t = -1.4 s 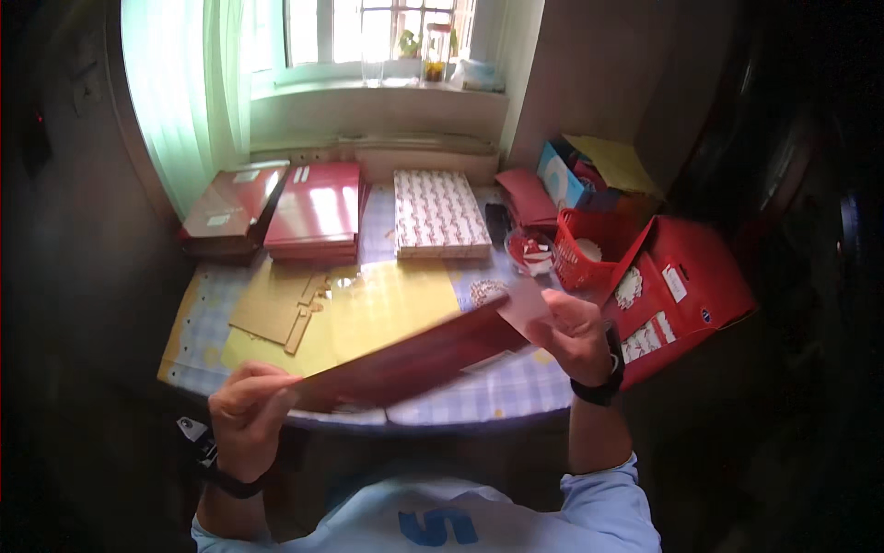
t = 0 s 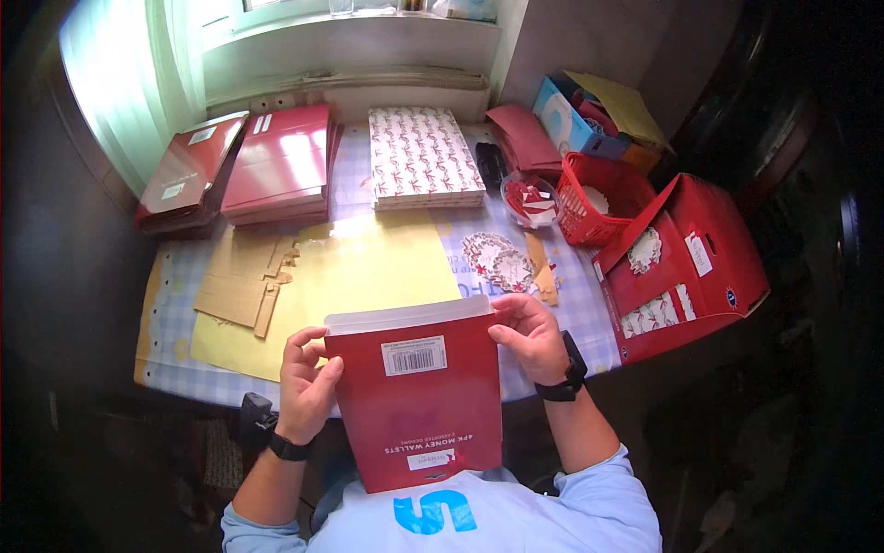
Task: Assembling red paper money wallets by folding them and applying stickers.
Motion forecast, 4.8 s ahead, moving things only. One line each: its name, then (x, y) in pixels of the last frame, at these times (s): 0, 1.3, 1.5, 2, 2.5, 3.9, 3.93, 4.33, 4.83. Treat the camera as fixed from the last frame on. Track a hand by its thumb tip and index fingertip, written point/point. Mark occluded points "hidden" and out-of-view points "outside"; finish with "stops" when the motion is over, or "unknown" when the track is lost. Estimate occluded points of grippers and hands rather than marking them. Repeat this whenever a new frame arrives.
left hand: (338, 362)/(323, 326) (339, 356)/(343, 335) (342, 358)/(346, 335) (343, 360)/(336, 351) (386, 311)/(383, 294) (363, 342)/(395, 326) (362, 343)/(395, 326) (342, 345)/(377, 327) (410, 344)/(404, 326)
right hand: (493, 332)/(490, 304) (508, 347)/(497, 320) (504, 345)/(489, 325) (503, 341)/(498, 331) (471, 306)/(464, 291) (462, 346)/(440, 321) (463, 346)/(441, 324) (459, 323)/(465, 316) (463, 312)/(466, 316)

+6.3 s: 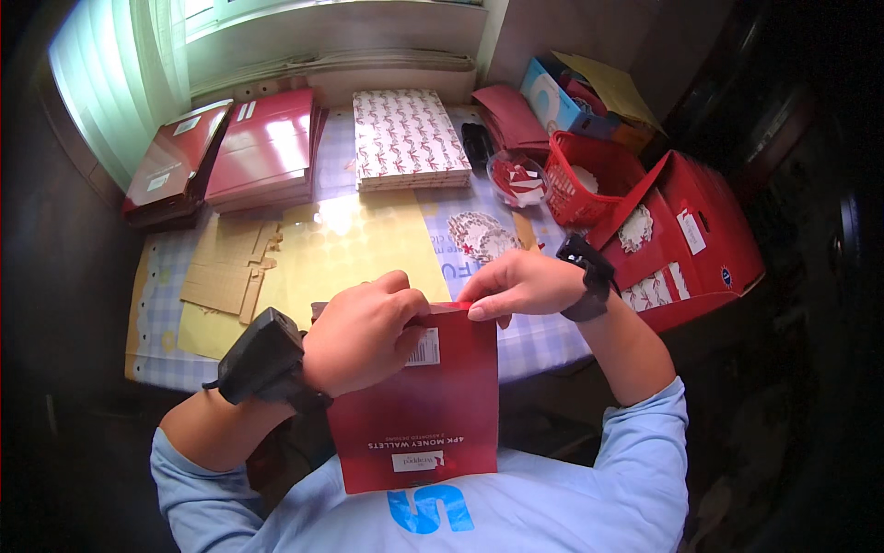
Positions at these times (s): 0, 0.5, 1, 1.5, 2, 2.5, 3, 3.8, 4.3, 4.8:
red cardboard money wallet package: (414, 397) (415, 399) (414, 402) (405, 407) (404, 409) (404, 409) (403, 410) (397, 410) (396, 410) (405, 405)
left hand: (417, 332)/(421, 318) (414, 324)/(417, 317) (417, 327)/(423, 324) (402, 315)/(392, 311) (420, 314)/(404, 314) (416, 321)/(406, 319) (375, 328)/(376, 327) (339, 334)/(334, 338) (323, 330)/(324, 333) (333, 352)/(338, 330)
right hand: (468, 313)/(460, 313) (458, 299)/(456, 310) (461, 303)/(454, 312) (474, 314)/(445, 315) (469, 325)/(447, 317) (448, 332)/(450, 318) (442, 334)/(451, 322) (398, 345)/(406, 333) (373, 342)/(378, 333) (383, 338)/(389, 329)

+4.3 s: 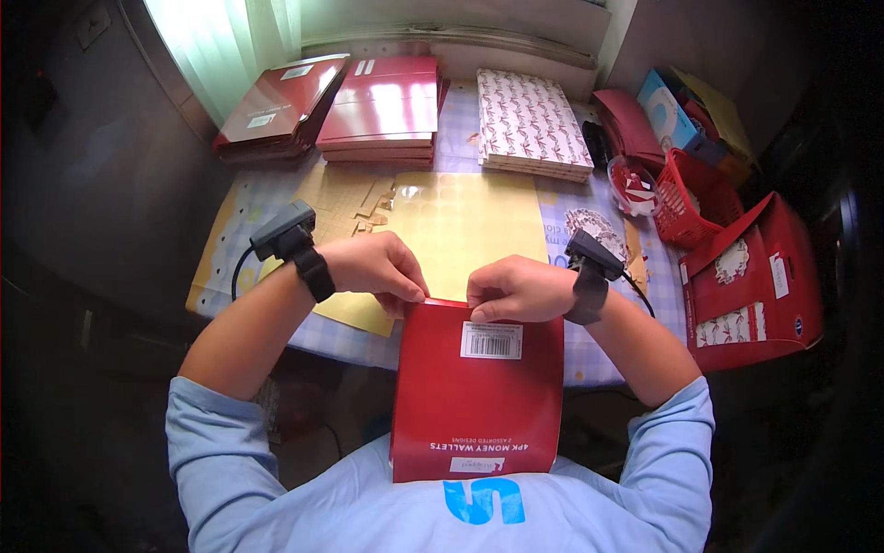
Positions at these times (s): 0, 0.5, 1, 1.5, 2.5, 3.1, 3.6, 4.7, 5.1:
red cardboard money wallet package: (479, 393) (491, 389) (510, 377) (510, 373) (516, 384) (506, 382) (504, 384) (502, 375) (498, 370)
left hand: (425, 296)/(424, 301) (434, 321)/(441, 300) (453, 298)/(462, 282) (445, 282)/(457, 274) (460, 299)/(472, 293) (439, 296)/(451, 290) (437, 296)/(452, 291) (427, 298)/(432, 288) (417, 284)/(421, 277)
right hand: (474, 319)/(480, 311) (486, 317)/(492, 310) (509, 294)/(518, 288) (578, 314)/(571, 289) (577, 324)/(572, 323) (577, 331)/(572, 311) (565, 332)/(560, 315) (588, 332)/(585, 305) (580, 326)/(585, 304)

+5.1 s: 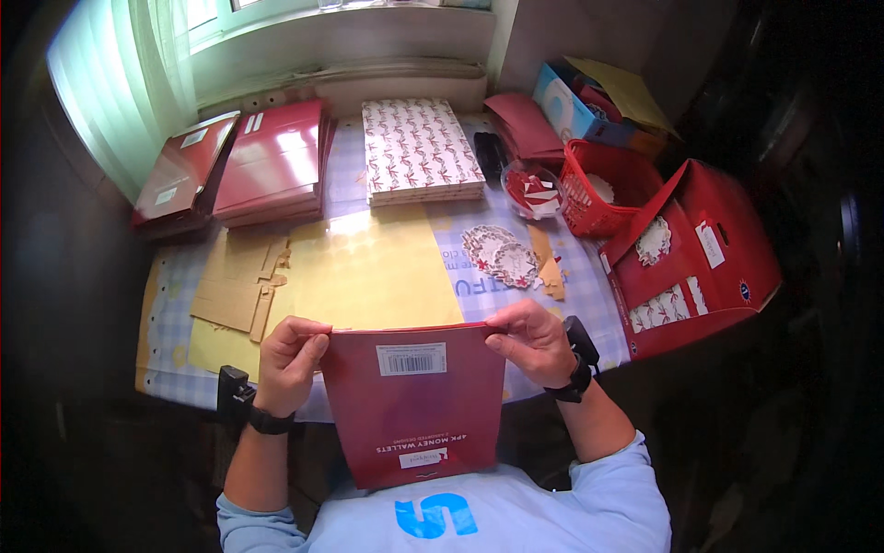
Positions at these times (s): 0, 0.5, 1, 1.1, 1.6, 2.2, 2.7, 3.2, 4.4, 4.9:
red cardboard money wallet package: (416, 406) (420, 415) (422, 417) (421, 419) (426, 423) (423, 428) (420, 434) (419, 439) (418, 415) (416, 414)
left hand: (322, 338)/(323, 331) (314, 354)/(315, 346) (308, 360)/(308, 355) (307, 366)/(308, 361) (378, 390)/(367, 355) (459, 394)/(482, 375) (466, 406)/(486, 384) (462, 413)/(481, 391) (440, 352)/(452, 341) (438, 356)/(453, 340)
right hand: (492, 347)/(491, 325) (504, 369)/(509, 336) (508, 378)/(522, 348) (509, 382)/(523, 353) (512, 396)/(529, 370) (502, 390)/(521, 378) (520, 389)/(519, 371) (517, 396)/(513, 383) (488, 360)/(491, 344) (486, 357)/(493, 340)

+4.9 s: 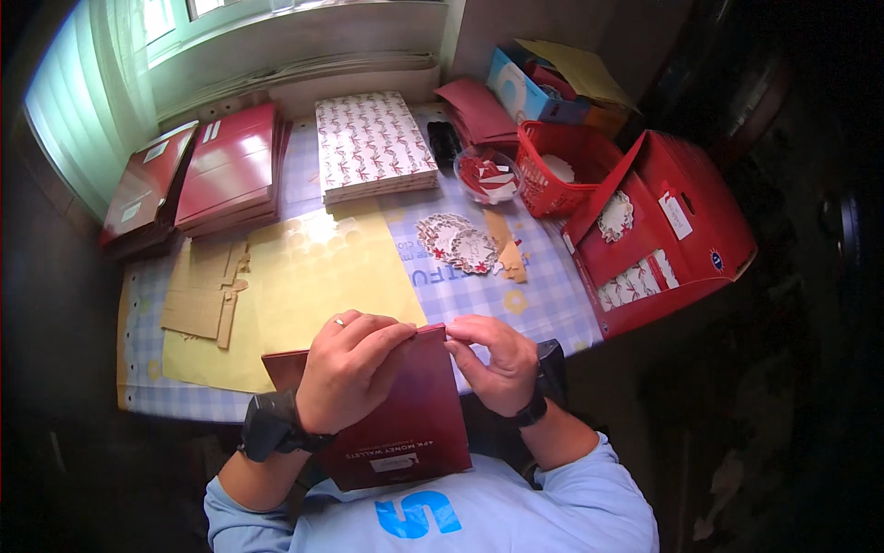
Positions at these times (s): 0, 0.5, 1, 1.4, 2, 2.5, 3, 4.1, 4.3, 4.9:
red cardboard money wallet package: (380, 408) (376, 415) (372, 420) (374, 417) (373, 419) (374, 417) (375, 413) (372, 418) (373, 421) (369, 427)
left hand: (397, 348)/(409, 331) (403, 355)/(415, 334) (401, 342)/(404, 338) (404, 335)/(405, 336) (380, 356)/(404, 336) (375, 360)/(401, 333) (405, 348)/(402, 335) (404, 333)/(412, 324) (413, 348)/(421, 336) (417, 350)/(418, 346)
right hand: (447, 346)/(452, 328) (451, 352)/(453, 334) (450, 356)/(453, 335) (448, 361)/(454, 333) (449, 362)/(452, 334) (446, 359)/(450, 330) (448, 357)/(450, 327) (447, 363)/(447, 332) stops

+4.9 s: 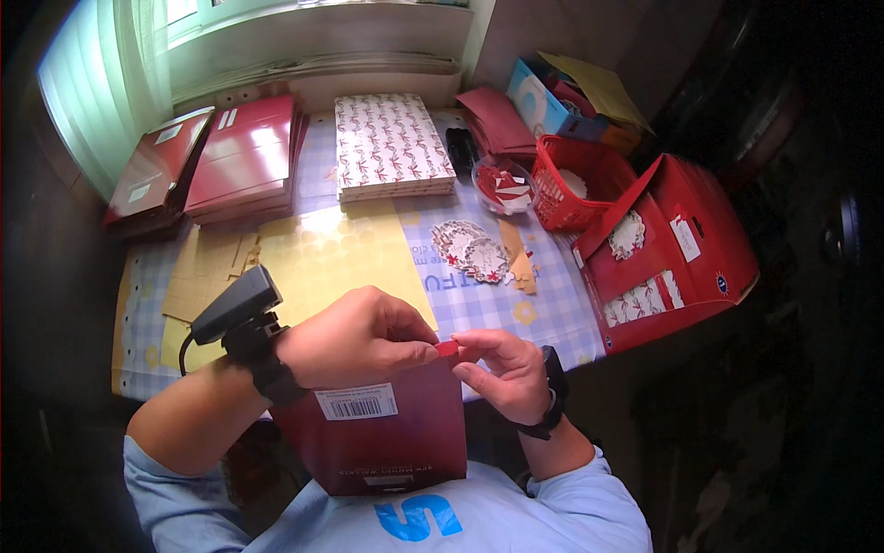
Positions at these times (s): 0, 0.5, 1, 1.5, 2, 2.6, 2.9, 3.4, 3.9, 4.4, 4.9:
left hand: (431, 355)/(431, 350) (430, 351)/(428, 349) (441, 349)/(419, 353) (434, 352)/(422, 357) (423, 388)/(432, 363) (416, 366)/(437, 340) (395, 327)/(399, 321) (386, 340)/(387, 336) (371, 342)/(386, 336) (326, 388)/(340, 357) (322, 371)/(331, 353)
right hand: (456, 372)/(453, 334) (455, 375)/(451, 335) (455, 378)/(449, 337) (453, 382)/(447, 341) (458, 377)/(453, 341) (448, 367)/(453, 334) (440, 332)/(441, 312) (428, 341)/(435, 330) (445, 339)/(452, 334) (455, 342)/(451, 331) (451, 359)/(447, 339)

